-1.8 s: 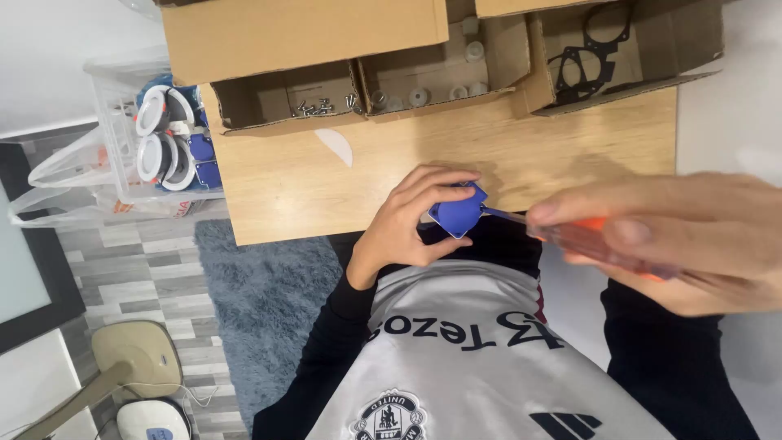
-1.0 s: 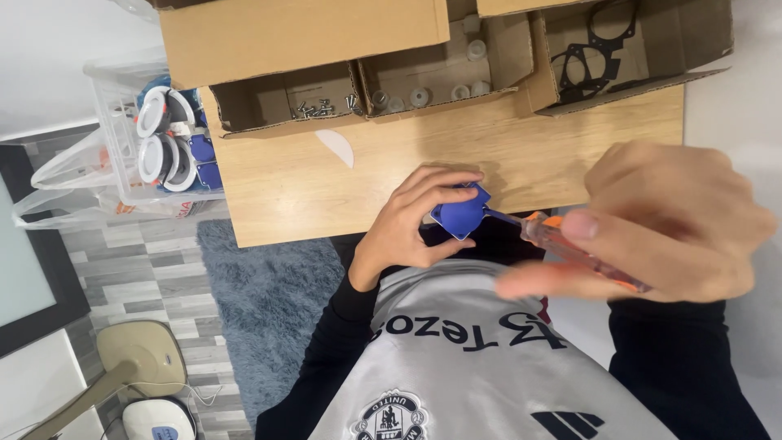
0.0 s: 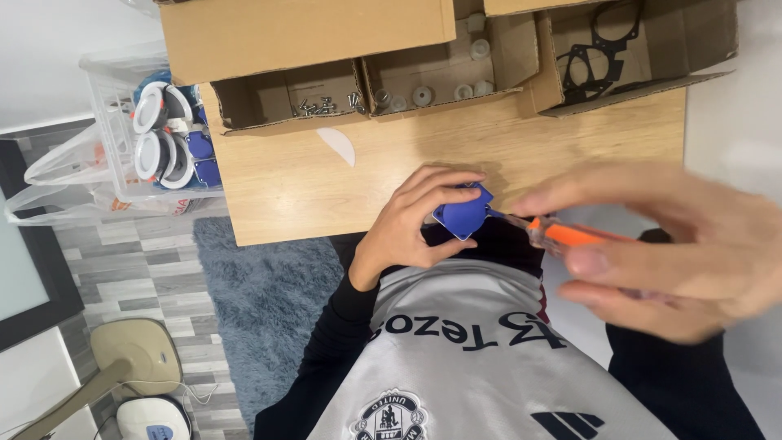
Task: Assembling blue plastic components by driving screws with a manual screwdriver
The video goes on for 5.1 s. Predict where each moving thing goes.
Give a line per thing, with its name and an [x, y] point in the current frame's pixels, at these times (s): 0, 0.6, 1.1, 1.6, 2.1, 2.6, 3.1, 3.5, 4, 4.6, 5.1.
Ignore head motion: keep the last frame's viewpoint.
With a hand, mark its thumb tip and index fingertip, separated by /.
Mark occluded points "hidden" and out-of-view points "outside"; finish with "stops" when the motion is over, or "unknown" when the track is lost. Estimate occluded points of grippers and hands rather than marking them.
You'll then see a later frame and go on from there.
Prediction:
orange-handled screwdriver: [572, 242] [565, 242] [565, 232] [530, 152] [413, 91] [389, 85] [448, 108] [539, 150] [582, 226] [598, 212] [598, 197]
blue plastic socket assembly: [463, 211] [460, 210] [452, 201] [456, 189] [456, 183] [456, 179] [455, 182] [455, 190] stops
small silver screw: hidden hidden hidden hidden hidden hidden hidden [336, 115] [376, 200] [396, 199] [405, 195]
left hand: [483, 242]/[480, 196] [482, 243]/[474, 193] [482, 235]/[460, 179] [479, 223]/[455, 167] [472, 206]/[451, 159] [467, 196]/[450, 150] [472, 212]/[451, 158] [396, 197]/[383, 168] [390, 206]/[379, 184] [396, 200]/[394, 191] [402, 200]/[401, 193]
right hand: [564, 274]/[567, 261] [596, 235]/[540, 222] [571, 253]/[585, 198] [602, 175]/[583, 149] [437, 113]/[458, 114] [415, 114]/[428, 83] [522, 106]/[475, 98] [616, 184]/[686, 157] [666, 254]/[726, 242] [694, 229]/[743, 212] [696, 208]/[732, 188]

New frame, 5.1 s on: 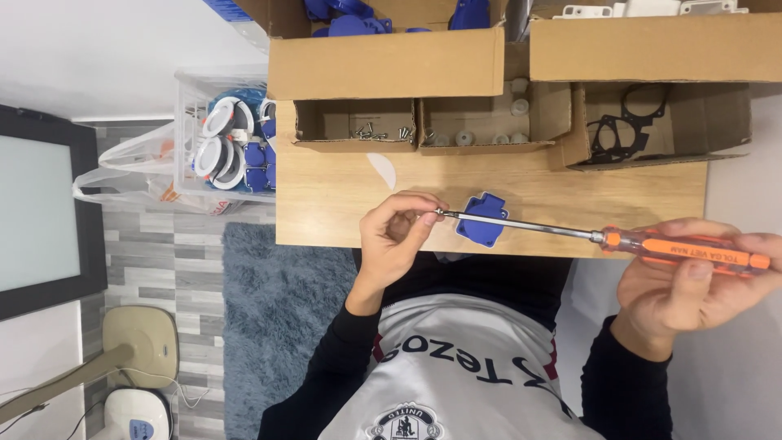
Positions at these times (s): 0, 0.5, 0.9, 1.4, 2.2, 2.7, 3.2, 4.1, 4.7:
orange-handled screwdriver: [615, 240] [608, 234] [617, 231] [650, 240] [653, 245] [612, 259] [607, 262] [609, 238] [616, 266]
small silver screw: [439, 211] [437, 214] [446, 224] [475, 261] [508, 230] stops
left hand: [435, 216]/[436, 209] [439, 222]/[433, 213] [445, 230]/[443, 227] [491, 295]/[491, 231] [490, 251]/[490, 209] [497, 253]/[495, 206] stops
right hand: [704, 259]/[740, 246] [697, 251]/[730, 232] [700, 238]/[762, 205] [753, 229]/[764, 204] [684, 259]/[666, 209] [620, 279]/[588, 221] [548, 284]/[654, 280] [545, 251]/[623, 203] [642, 253]/[564, 244]

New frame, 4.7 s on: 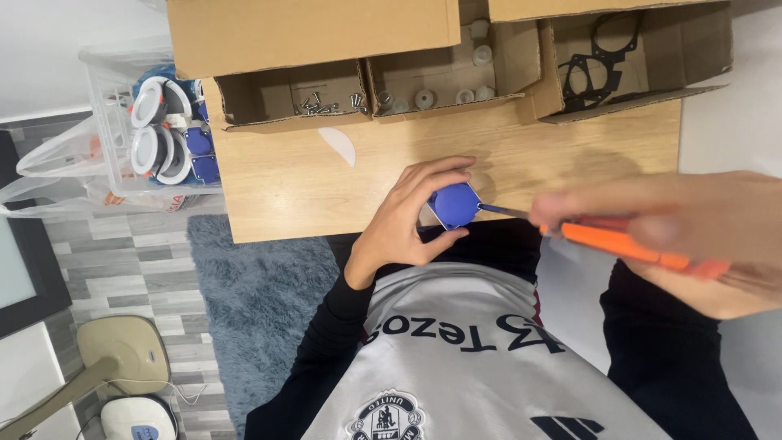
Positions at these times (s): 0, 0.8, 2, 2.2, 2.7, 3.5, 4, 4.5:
orange-handled screwdriver: [599, 236] [573, 229] [574, 229] [581, 244] [578, 232] [563, 219] [555, 238] [572, 254]
right hand: [628, 224]/[541, 213] [510, 259]/[582, 191] [582, 270]/[575, 230] [604, 261]/[600, 245] [517, 246]/[574, 192] [573, 235]/[551, 219] [489, 263]/[567, 221] [606, 242]/[570, 234]

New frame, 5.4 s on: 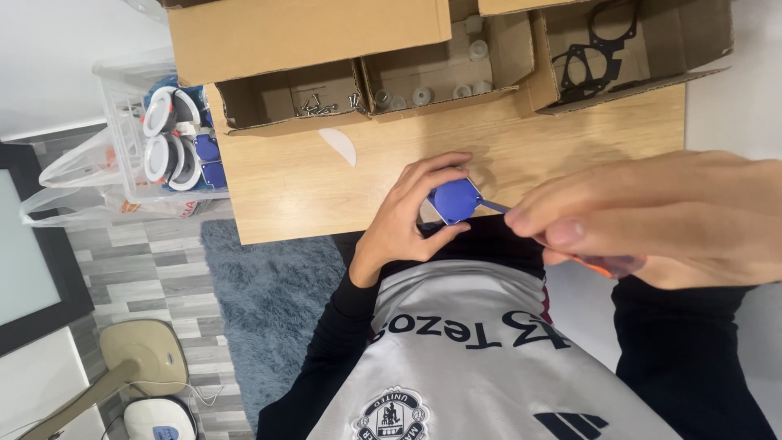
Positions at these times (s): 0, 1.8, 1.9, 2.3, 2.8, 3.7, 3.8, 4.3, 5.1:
orange-handled screwdriver: [574, 254] [520, 152] [475, 124] [445, 122] [519, 138] [595, 205] [593, 205] [588, 203] [622, 206]
blue plastic socket assembly: [453, 199] [462, 195] [461, 192] [454, 192] [437, 194] [447, 203] stops
small silver screw: hidden hidden hidden hidden [338, 111] [393, 199] [392, 198] [400, 200] [437, 228]
left hand: [472, 223]/[468, 174] [472, 216]/[455, 169] [468, 210]/[453, 168] [460, 208]/[446, 169] [430, 219]/[412, 163] [400, 205]/[400, 191] [398, 204]/[398, 190] [397, 202]/[398, 190] [432, 224]/[432, 223]
right hand: [580, 253]/[554, 225] [609, 149]/[606, 144] [521, 162]/[489, 94] [489, 145]/[458, 97] [616, 181]/[603, 126] [737, 240]/[668, 205] [731, 235]/[669, 205] [722, 232]/[665, 200] [712, 214]/[676, 183]

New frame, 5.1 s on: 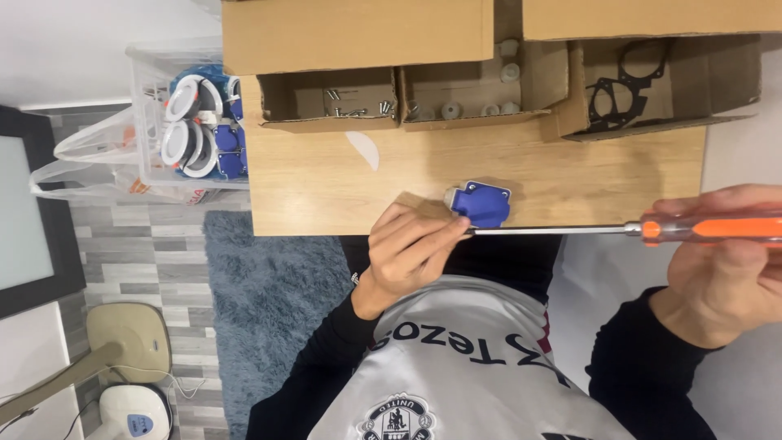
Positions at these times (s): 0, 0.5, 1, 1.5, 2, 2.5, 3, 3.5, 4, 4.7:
orange-handled screwdriver: [654, 229] [669, 249] [662, 239] [645, 243] [638, 247] [634, 247] [635, 249] [642, 254] [641, 245] [621, 265]
small silver screw: [467, 231] [508, 233] [516, 219] [517, 218] [521, 217] stops
left hand: [463, 226]/[466, 225] [479, 232]/[508, 196] [498, 244]/[505, 188] [500, 246]/[504, 190] stops
right hand: [748, 243]/[709, 211] [713, 255]/[703, 216] [685, 262]/[666, 198] [609, 267]/[627, 216] [610, 286]/[690, 221] [673, 263]/[630, 233] [546, 280]/[678, 223] [694, 235]/[602, 238] [573, 254]/[656, 188] [627, 276]/[590, 212]

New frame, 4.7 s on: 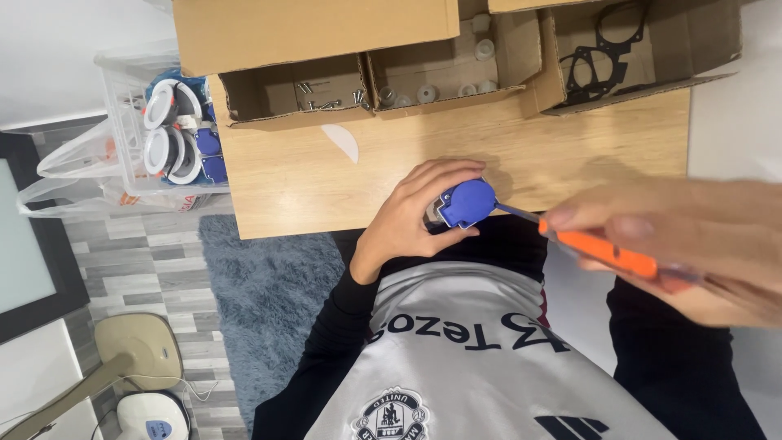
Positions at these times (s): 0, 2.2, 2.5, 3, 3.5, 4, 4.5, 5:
orange-handled screwdriver: [593, 247] [649, 211] [573, 149] [431, 102] [395, 93] [510, 144] [601, 229] [592, 252]
small silver screw: hidden hidden hidden hidden hidden [325, 100] [399, 193] [407, 224]
left hand: [483, 232]/[482, 174] [486, 236]/[473, 173] [486, 235]/[469, 172] [479, 215]/[469, 162] [480, 220]/[470, 164] [481, 248]/[462, 162] [393, 205]/[399, 171] [416, 223]/[409, 207]
right hand: [599, 258]/[558, 195] [732, 239]/[707, 221] [666, 199]/[626, 134] [439, 132]/[441, 80] [406, 126]/[451, 107] [554, 170]/[641, 151] [672, 265]/[741, 244] [665, 289]/[737, 267]

